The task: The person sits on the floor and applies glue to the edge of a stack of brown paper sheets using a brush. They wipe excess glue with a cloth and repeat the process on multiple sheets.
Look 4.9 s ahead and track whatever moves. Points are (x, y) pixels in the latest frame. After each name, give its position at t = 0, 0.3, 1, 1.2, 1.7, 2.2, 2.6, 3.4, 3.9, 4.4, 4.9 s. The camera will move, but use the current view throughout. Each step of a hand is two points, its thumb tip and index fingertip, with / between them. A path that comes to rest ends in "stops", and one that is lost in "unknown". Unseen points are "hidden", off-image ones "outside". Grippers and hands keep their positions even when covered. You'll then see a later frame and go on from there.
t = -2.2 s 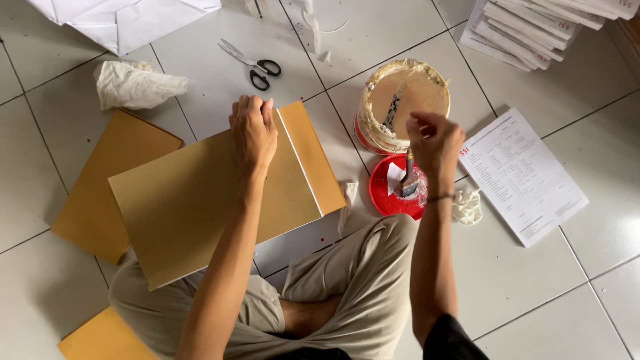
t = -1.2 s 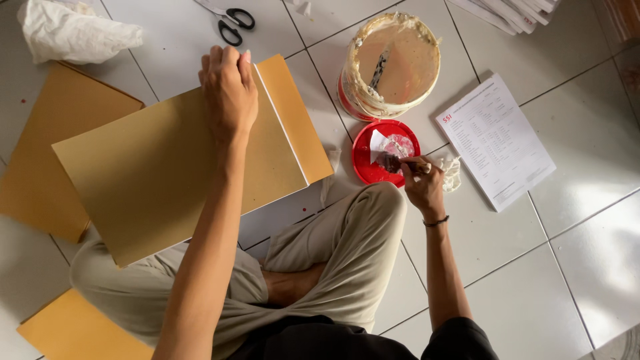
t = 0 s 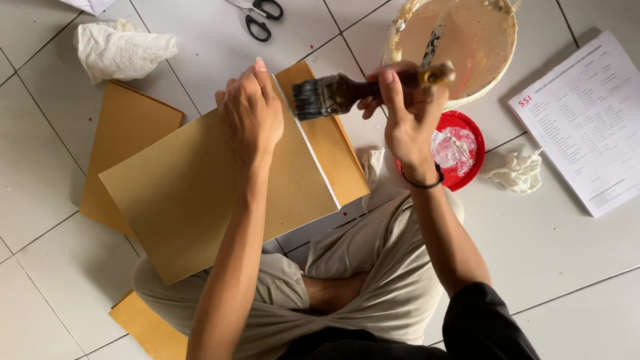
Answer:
paintbrush with dark maroon and yellow handle: (368, 89) (394, 187) (406, 183) (409, 214) (355, 52) (382, 126) (349, 61) (342, 73) (345, 94) (353, 76) (346, 76)
left hand: (257, 66)/(264, 99) (257, 65)/(262, 99) (257, 67)/(265, 95) (257, 66)/(265, 97) (241, 67)/(254, 83) (239, 66)/(256, 85) stops
right hand: (383, 75)/(370, 87) (402, 170)/(392, 177) (430, 182)/(414, 183) (427, 196)/(412, 200) (367, 42)/(356, 49) (387, 97)/(377, 110) (370, 42)/(350, 52) (365, 38)/(352, 53) (347, 81)/(342, 89) (363, 51)/(351, 68) (358, 45)/(348, 63)

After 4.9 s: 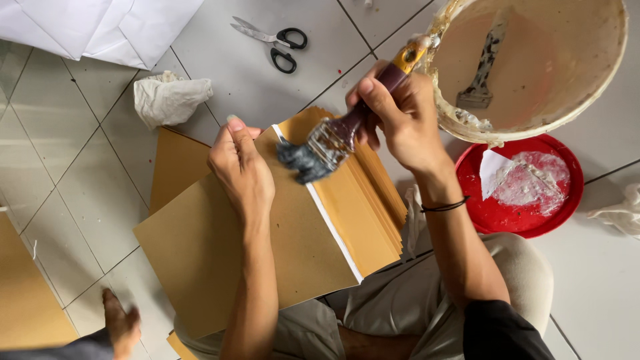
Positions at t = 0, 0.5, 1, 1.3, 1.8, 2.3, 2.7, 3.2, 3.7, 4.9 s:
paintbrush with dark maroon and yellow handle: (355, 118) (369, 132) (366, 142) (392, 157) (367, 165) (448, 212) (474, 272) (416, 203) (330, 72) (292, 270)
left hand: (230, 123)/(260, 138) (230, 123)/(260, 139) (231, 123)/(260, 139) (229, 123)/(259, 141) (231, 122)/(258, 142) (231, 121)/(259, 140) (235, 122)/(257, 135) (234, 119)/(257, 135) (234, 120)/(257, 137) (239, 105)/(259, 126)
right hand: (363, 81)/(355, 102) (370, 97)/(365, 116) (361, 124)/(363, 139) (385, 140)/(381, 154) (358, 147)/(364, 163) (471, 193)/(453, 201) (498, 265)/(476, 265) (429, 180)/(409, 189) (336, 42)/(331, 64) (272, 234)/(288, 251)

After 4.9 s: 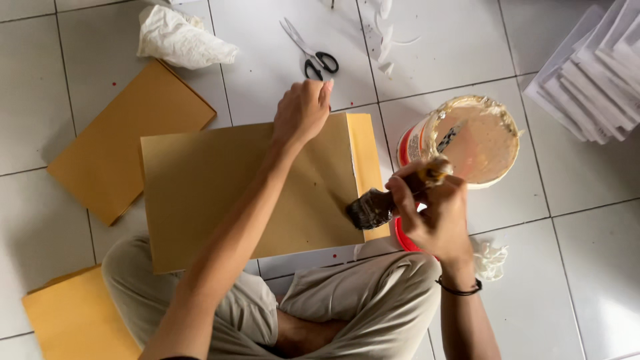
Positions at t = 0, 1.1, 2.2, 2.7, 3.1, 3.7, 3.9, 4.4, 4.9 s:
paintbrush with dark maroon and yellow handle: (398, 195) (359, 139) (365, 245) (356, 171) (357, 110) (354, 89) (342, 108) (335, 145) (341, 134)
left hand: (327, 86)/(324, 108) (331, 79)/(323, 106) (330, 85)/(330, 86) (335, 80)/(324, 98) (329, 78)/(324, 104) (317, 65)/(320, 90) stops
right hand: (399, 168)/(397, 184) (360, 131)/(361, 137) (368, 238)/(366, 244) (349, 151)/(354, 167) (345, 87)/(353, 99) (341, 69)/(346, 87) (332, 85)/(339, 98) (327, 120)/(343, 146) (344, 122)/(350, 133)

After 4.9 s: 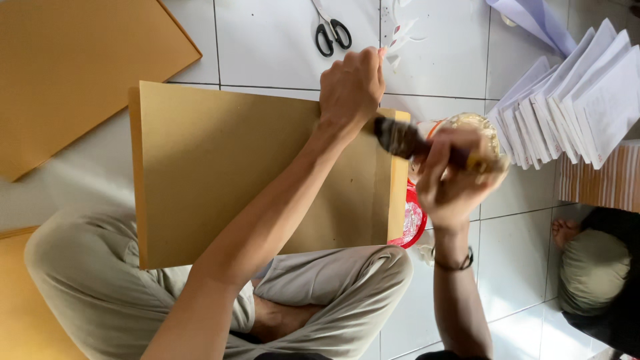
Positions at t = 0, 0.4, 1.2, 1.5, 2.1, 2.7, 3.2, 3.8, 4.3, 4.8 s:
paintbrush with dark maroon and yellow handle: (432, 148) (453, 273) (421, 164) (456, 132) (458, 107) (435, 153) (454, 281) (424, 215) (417, 212) (417, 212)
brown paper pad with cover flap: (266, 176) (266, 176) (266, 176) (266, 176) (266, 176) (266, 176) (266, 176) (266, 176) (266, 176) (283, 176)
left hand: (380, 52)/(369, 78) (381, 58)/(368, 70) (382, 55)/(368, 76) (383, 51)/(371, 80) (382, 53)/(371, 76) (379, 52)/(372, 72) (382, 56)/(368, 68) (397, 53)/(373, 78) (409, 70)/(388, 88) (413, 203)/(379, 213)
right hand: (444, 137)/(440, 148) (453, 259)/(445, 266) (423, 140)/(416, 152) (450, 103)/(440, 124) (454, 76)/(450, 96) (447, 138)/(445, 146) (465, 269)/(450, 279) (429, 205)/(433, 214) (420, 224)/(418, 216) (407, 239)/(409, 245)

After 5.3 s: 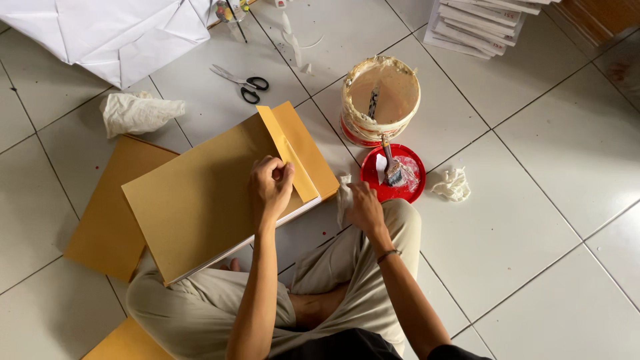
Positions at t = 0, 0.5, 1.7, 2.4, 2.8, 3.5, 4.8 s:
small white wiping cloth: (345, 197) (356, 188) (284, 195) (274, 190) (251, 140) (257, 142) (266, 204)
left hand: (291, 167)/(282, 181) (284, 173)/(278, 185) (280, 174)/(275, 184) (258, 133)/(259, 144) (259, 134)/(258, 142) stops
right hand: (350, 209)/(350, 186) (357, 185)/(360, 181) (303, 196)/(298, 191) (293, 183)/(292, 178) (268, 130)/(265, 126) (273, 132)/(271, 128) (288, 194)/(281, 194)

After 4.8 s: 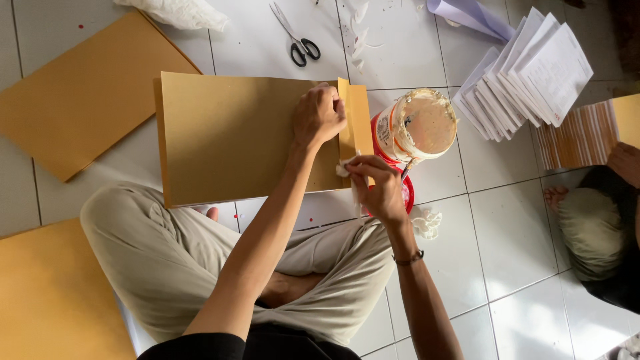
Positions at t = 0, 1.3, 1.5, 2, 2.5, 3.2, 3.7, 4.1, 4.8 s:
small white wiping cloth: (348, 172) (351, 162) (338, 169) (343, 148) (340, 171) (328, 167) (339, 150) (338, 132) (335, 123)
left hand: (340, 104)/(334, 108) (340, 103)/(334, 106) (340, 103)/(335, 107) (340, 104)/(334, 107) (336, 99)/(330, 77) (334, 80)/(328, 82) (331, 68)/(325, 82) (330, 66)/(317, 79) (330, 63)/(327, 79)
right hand: (351, 171)/(346, 168) (356, 158)/(363, 154) (350, 169)/(349, 161) (351, 145)/(349, 145) (347, 166)/(347, 169) (339, 164)/(338, 163) (347, 143)/(346, 149) (346, 127)/(346, 131) (342, 118)/(344, 126)

